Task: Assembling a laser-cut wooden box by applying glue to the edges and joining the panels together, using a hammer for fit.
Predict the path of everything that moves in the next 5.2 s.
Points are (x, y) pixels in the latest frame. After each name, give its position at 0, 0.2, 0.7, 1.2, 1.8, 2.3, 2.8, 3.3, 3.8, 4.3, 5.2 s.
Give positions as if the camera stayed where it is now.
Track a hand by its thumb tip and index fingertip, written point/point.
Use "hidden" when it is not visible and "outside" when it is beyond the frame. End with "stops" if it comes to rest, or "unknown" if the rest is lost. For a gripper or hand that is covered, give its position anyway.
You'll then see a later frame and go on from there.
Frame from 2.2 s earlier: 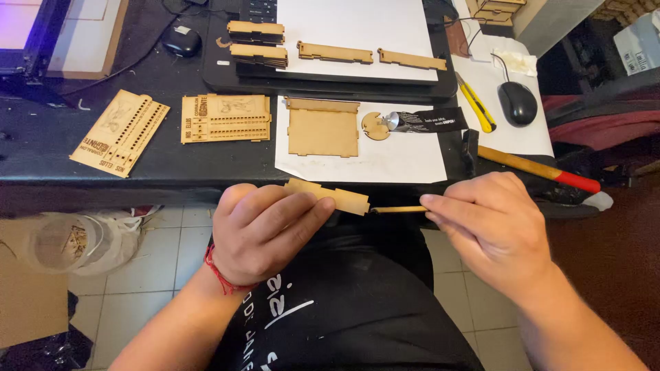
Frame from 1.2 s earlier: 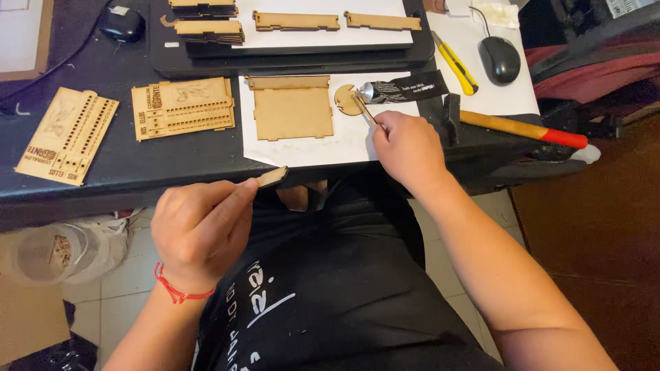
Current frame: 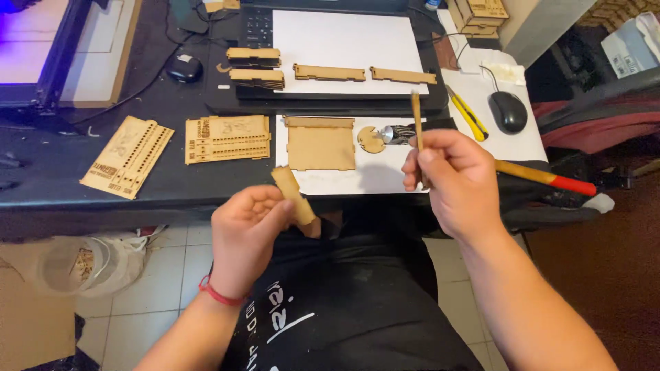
small notched wooden side panel: (293, 196) (296, 178) (305, 164) (306, 164) (305, 161) (305, 163) (308, 166) (308, 166) (312, 168) (323, 177) (345, 188)
thin wooden glue stick: (419, 138) (390, 186) (372, 213) (372, 211) (376, 212) (375, 218) (375, 212) (382, 209) (384, 213) (390, 205) (399, 194)
left hand: (290, 207)/(283, 200) (298, 191)/(291, 188) (304, 174)/(298, 175) (305, 173)/(301, 175) (298, 168)/(296, 171) (303, 173)/(297, 174) (307, 175)/(301, 177) (307, 176)/(302, 178) (313, 179)/(306, 180) (317, 184)/(313, 182) (341, 193)/(338, 195)
right hand: (413, 159)/(403, 145) (387, 197)/(381, 184) (376, 218)/(373, 208) (377, 216)/(371, 209) (385, 216)/(374, 212) (381, 222)/(371, 219) (379, 219)/(376, 207) (390, 214)/(382, 206) (394, 212)/(382, 210) (404, 208)/(395, 203) (415, 189)/(406, 188)

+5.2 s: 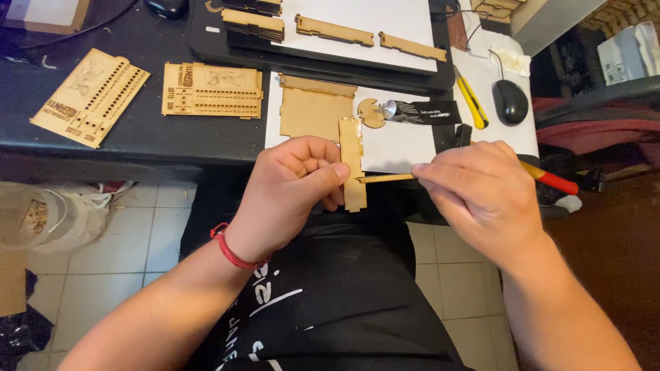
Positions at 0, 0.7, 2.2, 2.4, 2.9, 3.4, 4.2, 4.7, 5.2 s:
small notched wooden side panel: (352, 164) (359, 166) (362, 168) (365, 173) (366, 179) (367, 188) (368, 218) (323, 198) (322, 196)
thin wooden glue stick: (408, 176) (421, 169) (419, 197) (422, 175) (412, 179) (413, 184) (431, 181) (396, 135) (422, 92)
left hand: (347, 169)/(342, 170) (351, 171)/(348, 171) (352, 171)/(349, 174) (355, 176)/(351, 179) (358, 182)/(358, 184) (360, 189)/(369, 187) (340, 221)/(355, 218) (308, 197)/(314, 198) (309, 195)/(313, 198)
right hand: (426, 173)/(418, 171) (440, 164)/(432, 164) (441, 192)/(433, 190) (447, 171)/(436, 169) (415, 183)/(406, 175) (423, 182)/(409, 178) (450, 195)/(434, 173) (403, 147)/(392, 142) (435, 101)/(421, 101)

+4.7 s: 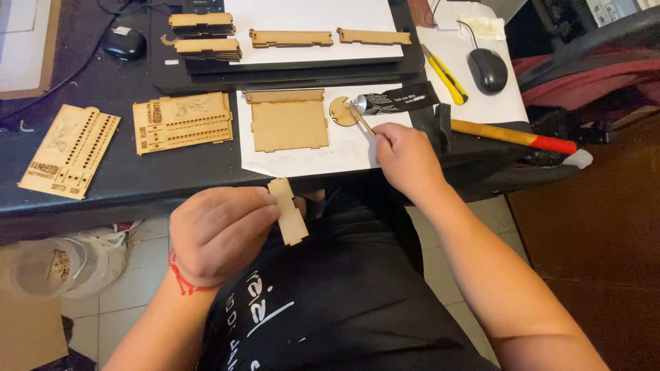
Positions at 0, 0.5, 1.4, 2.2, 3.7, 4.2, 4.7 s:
small notched wooden side panel: (288, 211) (287, 210) (275, 211) (267, 208) (256, 199) (264, 165) (271, 152)
thin wooden glue stick: (369, 129) (385, 81) (378, 73) (370, 126) (386, 83) (378, 121) (357, 191)
left hand: (271, 214)/(279, 213) (273, 211)/(278, 213) (251, 214)/(262, 211) (252, 211)/(255, 209) (251, 197)/(251, 198) (261, 176)/(258, 172) (264, 162)/(264, 160)
right hand: (378, 139)/(368, 135) (400, 88)/(387, 90) (387, 80)/(377, 85) (384, 131)/(374, 123) (402, 94)/(380, 92) (390, 137)/(383, 132) (364, 194)/(357, 192)

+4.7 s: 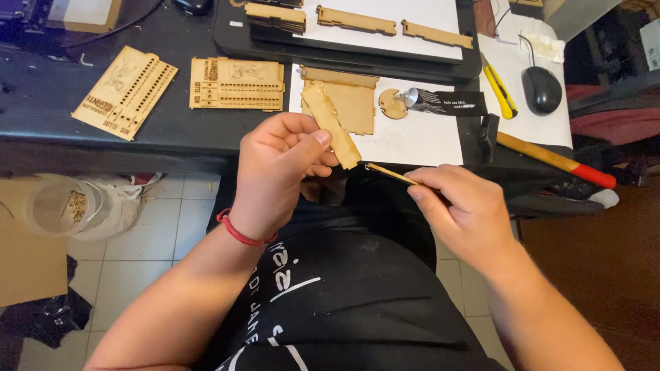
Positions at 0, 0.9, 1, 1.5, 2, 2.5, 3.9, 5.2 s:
small notched wooden side panel: (331, 127) (365, 231) (365, 232) (366, 235) (367, 239) (365, 239) (365, 237) (364, 230)
thin wooden glue stick: (407, 180) (425, 178) (423, 177) (415, 176) (423, 179) (416, 168) (412, 174) (444, 168)
left hand: (324, 135)/(321, 134) (339, 238)/(357, 229) (341, 238)/(357, 231) (340, 242)/(359, 232) (342, 244)/(359, 236) (339, 245)/(358, 235) (342, 241)/(357, 235) (336, 230)/(353, 226)
right hand: (415, 185)/(407, 181) (435, 181)/(430, 170) (433, 181)/(427, 171) (422, 180)/(420, 168) (436, 178)/(430, 172) (428, 168)/(421, 164) (424, 177)/(420, 176) (456, 172)/(448, 170)

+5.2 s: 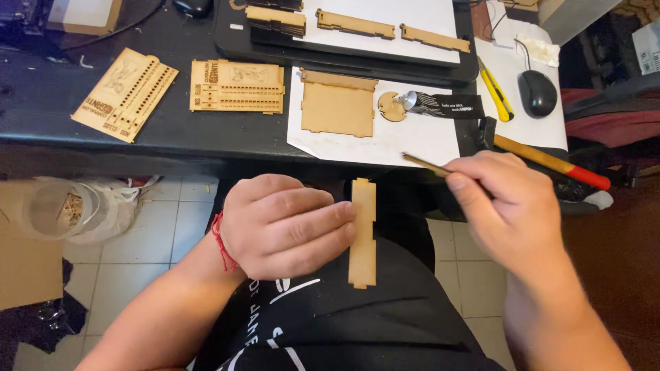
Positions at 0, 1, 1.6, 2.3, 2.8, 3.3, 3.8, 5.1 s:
small notched wooden side panel: (363, 233) (313, 114) (292, 101) (293, 105) (299, 97) stops
thin wooden glue stick: (441, 171) (443, 159) (411, 127) (420, 126) stops
left hand: (336, 233)/(353, 229) (310, 125)/(303, 122) (287, 105)/(284, 104) (284, 105)/(281, 115) (292, 99)/(289, 110) (294, 100)/(290, 109) (295, 100)/(285, 110) (294, 101)/(283, 111)
right hand: (453, 175)/(446, 173) (449, 162)/(447, 153) (413, 131)/(412, 127) (345, 130)/(349, 122) (322, 135)/(320, 117) (322, 142)/(322, 118) (328, 128)/(329, 114) (325, 87)/(323, 87)

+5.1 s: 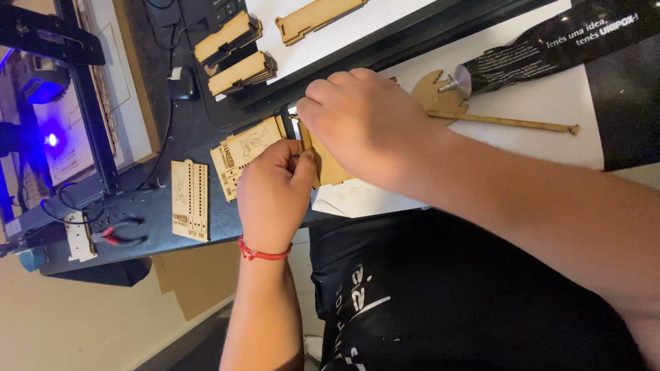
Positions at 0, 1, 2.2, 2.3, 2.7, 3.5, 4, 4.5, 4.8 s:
small notched wooden side panel: (308, 147) (308, 145) (295, 163) (302, 174) hidden hidden hidden hidden hidden
wooden box base with attached wall: (345, 139) (353, 139) (337, 146) (339, 159) (348, 164) (352, 156) (362, 156) (355, 163) (361, 157)
hammer with red-tipped wooden handle: outside outside outside outside outside outside outside outside (613, 157)
left hand: (306, 157)/(297, 179) (305, 156)/(294, 175) (299, 172)/(297, 144) (312, 178)/(299, 149) (327, 184)/(315, 159) (330, 189)/(315, 162) (327, 195)/(314, 170) (325, 199)/(308, 196) (334, 192)/(319, 175)
right hand: (333, 121)/(328, 127) (330, 117)/(328, 126) (299, 150)/(284, 152) (301, 165)/(289, 171) (305, 192)/(299, 192) (380, 184)/(362, 159) outside outside (617, 246)/(597, 171)

